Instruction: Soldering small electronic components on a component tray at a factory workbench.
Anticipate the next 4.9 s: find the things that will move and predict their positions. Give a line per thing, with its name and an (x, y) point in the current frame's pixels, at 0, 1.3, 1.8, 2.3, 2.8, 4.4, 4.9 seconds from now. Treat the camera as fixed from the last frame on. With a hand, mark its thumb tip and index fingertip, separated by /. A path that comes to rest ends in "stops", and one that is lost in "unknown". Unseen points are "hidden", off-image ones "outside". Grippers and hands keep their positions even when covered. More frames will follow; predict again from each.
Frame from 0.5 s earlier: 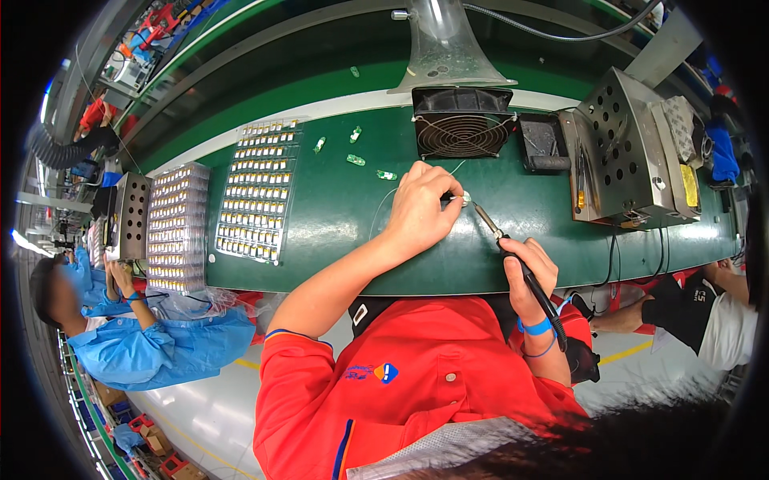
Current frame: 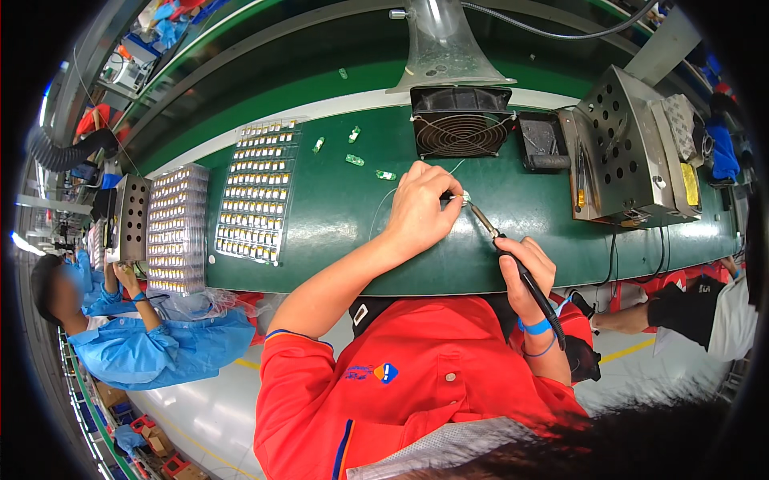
soldering iron: (499, 238) (501, 237) (500, 237) (503, 236) (508, 242) (534, 232) (537, 211)
small green circuit board: hidden (465, 197) (465, 197) (464, 195) (429, 204) (464, 202) (458, 200)
thin solder wire: hidden (390, 185) (390, 185) (390, 185) (361, 190) (388, 195) hidden
right hand: (502, 255)/(502, 241) (505, 255)/(506, 241) (502, 254)/(504, 241) (508, 255)/(509, 241) (514, 256)/(510, 244) (543, 241)/(535, 228) (553, 233)/(547, 220)

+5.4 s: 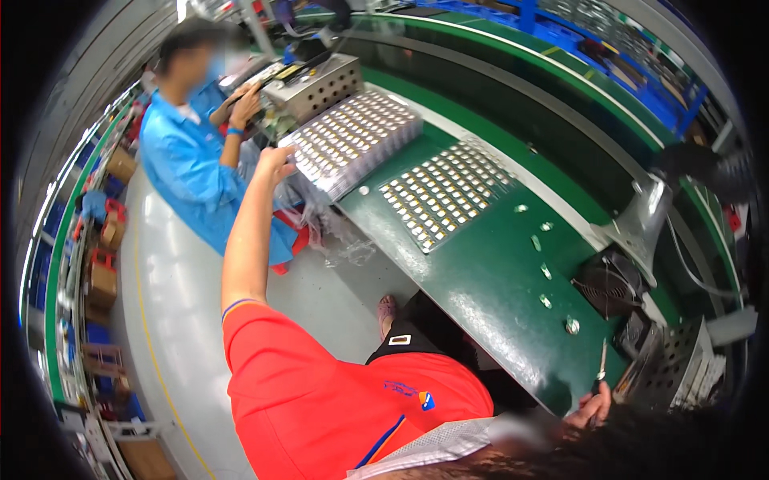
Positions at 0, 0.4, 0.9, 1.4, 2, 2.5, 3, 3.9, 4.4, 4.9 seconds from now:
soldering iron: (600, 382) hidden (723, 386) hidden hidden hidden hidden hidden hidden hidden
stack of clear component trays: (354, 140) (354, 140) (354, 140) (346, 138) (334, 139) (336, 133) (334, 131) (345, 119) (326, 132) (331, 126)
left hand: (293, 148)/(288, 154) (275, 150)/(283, 149) (277, 160)/(282, 156) (293, 146)/(297, 145) (293, 148)/(302, 147) (299, 148)/(310, 148) (273, 157)/(293, 140) (334, 180)/(326, 150) (340, 132)/(359, 121) (324, 130)/(343, 120)

